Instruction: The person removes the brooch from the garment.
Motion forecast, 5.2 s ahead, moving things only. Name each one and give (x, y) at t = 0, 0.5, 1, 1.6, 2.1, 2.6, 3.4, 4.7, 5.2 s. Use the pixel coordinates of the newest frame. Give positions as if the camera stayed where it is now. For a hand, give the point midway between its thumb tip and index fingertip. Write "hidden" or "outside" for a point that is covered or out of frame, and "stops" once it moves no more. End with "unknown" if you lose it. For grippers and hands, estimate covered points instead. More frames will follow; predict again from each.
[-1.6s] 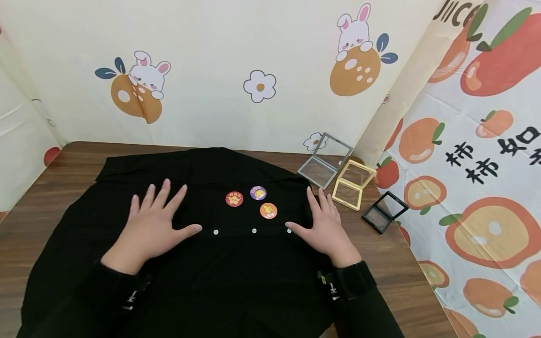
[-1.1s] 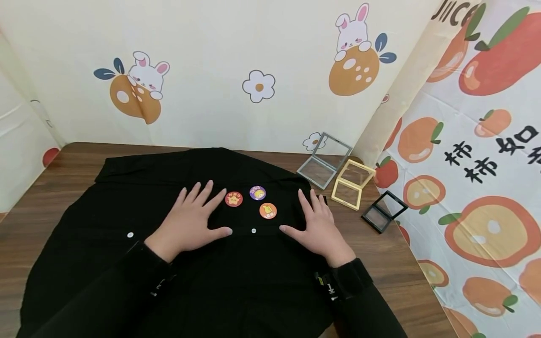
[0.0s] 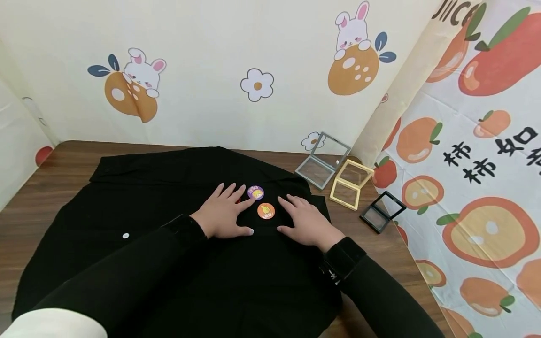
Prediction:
round orange brooch: (266, 211) (266, 211) (266, 210) (265, 209) (265, 206) (265, 200) stops
right hand: (278, 213) (273, 212) (270, 212) (269, 211) (269, 209) (269, 202) (267, 197) (260, 215) (260, 215)

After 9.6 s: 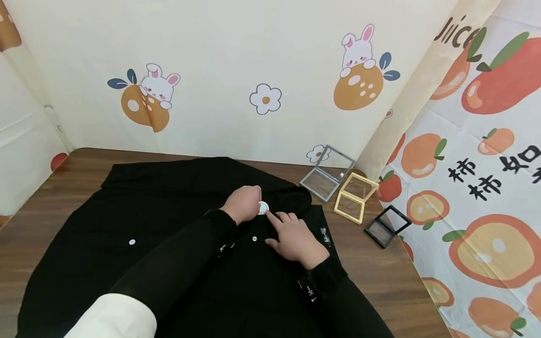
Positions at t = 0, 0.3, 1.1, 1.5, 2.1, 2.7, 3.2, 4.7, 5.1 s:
round orange brooch: (262, 207) (260, 208) (263, 199) (265, 193) (263, 201) stops
left hand: (258, 205) (256, 204) (259, 194) (258, 193) (255, 202) (256, 204) (257, 205) (256, 203) (255, 201)

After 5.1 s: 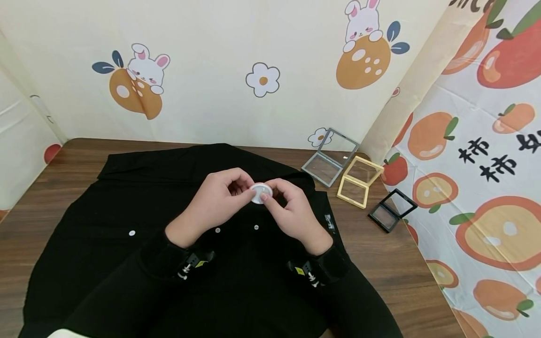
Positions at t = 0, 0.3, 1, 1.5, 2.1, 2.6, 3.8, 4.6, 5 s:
round orange brooch: (261, 192) (262, 194) (264, 200) (267, 203) (298, 176) (316, 161) hidden hidden (321, 167)
left hand: (253, 191) (254, 192) (256, 197) (254, 197) (228, 191) (222, 199) (220, 199) (220, 200) (219, 204)
right hand: (260, 193) (265, 189) (262, 197) (261, 200) (294, 172) (320, 164) (322, 163) (301, 163) (265, 181)

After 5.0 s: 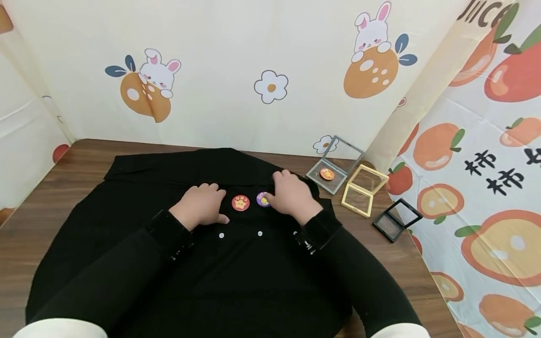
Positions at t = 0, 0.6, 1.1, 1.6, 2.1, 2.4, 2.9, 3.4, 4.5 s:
round red paw-print brooch: (241, 203) (241, 203) (240, 203) (239, 201) (239, 198) (240, 195) stops
right hand: (270, 186) (245, 201) (240, 208) (243, 204) (242, 202) (243, 199) (244, 195) (244, 191) (242, 201)

